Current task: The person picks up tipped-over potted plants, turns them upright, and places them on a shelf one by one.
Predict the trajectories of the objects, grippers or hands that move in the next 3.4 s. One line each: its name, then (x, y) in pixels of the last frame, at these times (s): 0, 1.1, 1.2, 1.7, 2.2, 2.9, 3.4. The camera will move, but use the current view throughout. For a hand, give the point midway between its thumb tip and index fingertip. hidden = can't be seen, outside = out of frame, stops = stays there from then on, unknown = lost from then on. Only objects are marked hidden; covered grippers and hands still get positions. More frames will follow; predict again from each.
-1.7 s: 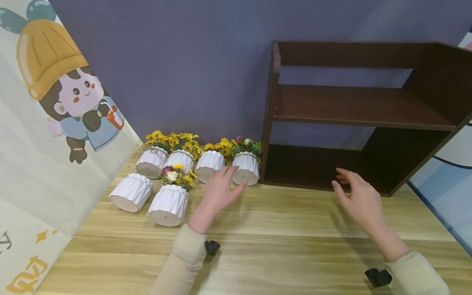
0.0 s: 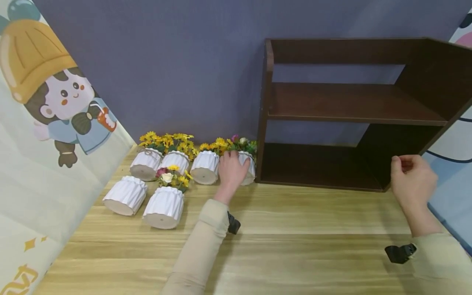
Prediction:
right hand: (404, 158) (445, 135) stops

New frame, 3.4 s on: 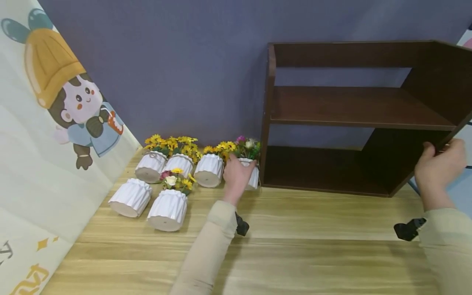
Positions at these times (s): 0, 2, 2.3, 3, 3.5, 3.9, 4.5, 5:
white pot with mixed-color flowers: (247, 166) (241, 178) stops
left hand: (245, 158) (239, 176) (235, 178) (233, 178) (241, 181) (242, 176) stops

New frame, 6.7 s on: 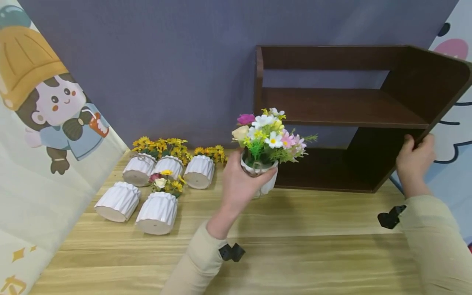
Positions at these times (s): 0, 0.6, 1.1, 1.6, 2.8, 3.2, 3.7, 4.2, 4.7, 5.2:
white pot with mixed-color flowers: (260, 163) (283, 150) (305, 130) (323, 102) (327, 87) (323, 86) (323, 86) (339, 95) (354, 112) (376, 113)
left hand: (265, 160) (287, 145) (306, 123) (324, 96) (326, 78) (318, 84) (320, 88) (338, 98) (348, 123) (368, 128)
right hand: (419, 132) (418, 132) (420, 132) (418, 132) (421, 131) (420, 131) (419, 134) (426, 147) (436, 168) (433, 168)

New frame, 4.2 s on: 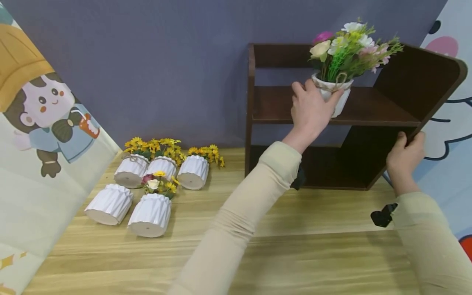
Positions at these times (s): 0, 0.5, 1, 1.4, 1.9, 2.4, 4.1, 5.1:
white pot with mixed-color flowers: (333, 82) (352, 93) (369, 94) (384, 93) stops
left hand: (331, 86) (343, 109) (360, 113) (374, 116) (358, 131) (342, 147) (227, 177) (196, 162)
right hand: (411, 129) (421, 147) (418, 147) (417, 145) stops

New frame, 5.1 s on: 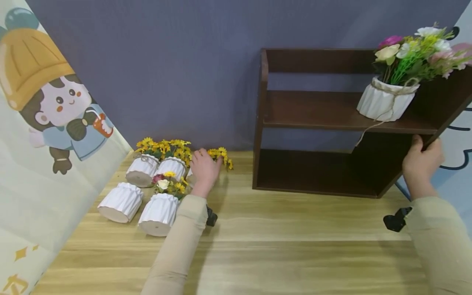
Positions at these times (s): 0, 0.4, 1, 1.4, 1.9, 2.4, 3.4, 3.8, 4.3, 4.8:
white pot with yellow flowers: (203, 167) (204, 167) (210, 168) (213, 168) (221, 166) (220, 168) (220, 169) (220, 169) (221, 169) (223, 172)
left hand: (212, 153) (213, 159) (217, 162) (220, 163) (221, 161) (220, 163) (221, 165) (222, 165) (222, 166) (225, 169)

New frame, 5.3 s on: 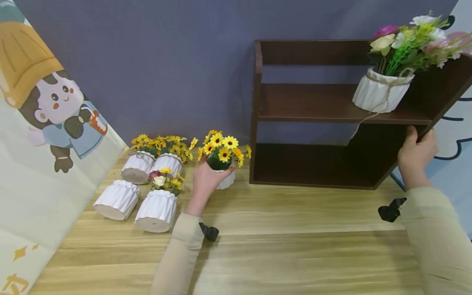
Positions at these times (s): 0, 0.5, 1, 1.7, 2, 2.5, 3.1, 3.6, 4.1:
white pot with yellow flowers: (221, 166) (227, 162) (238, 163) (268, 161) (284, 151) (297, 128) (310, 87) (308, 84) (308, 82)
left hand: (224, 163) (230, 160) (240, 159) (272, 159) (285, 146) (301, 121) (314, 78) (312, 77) (308, 75)

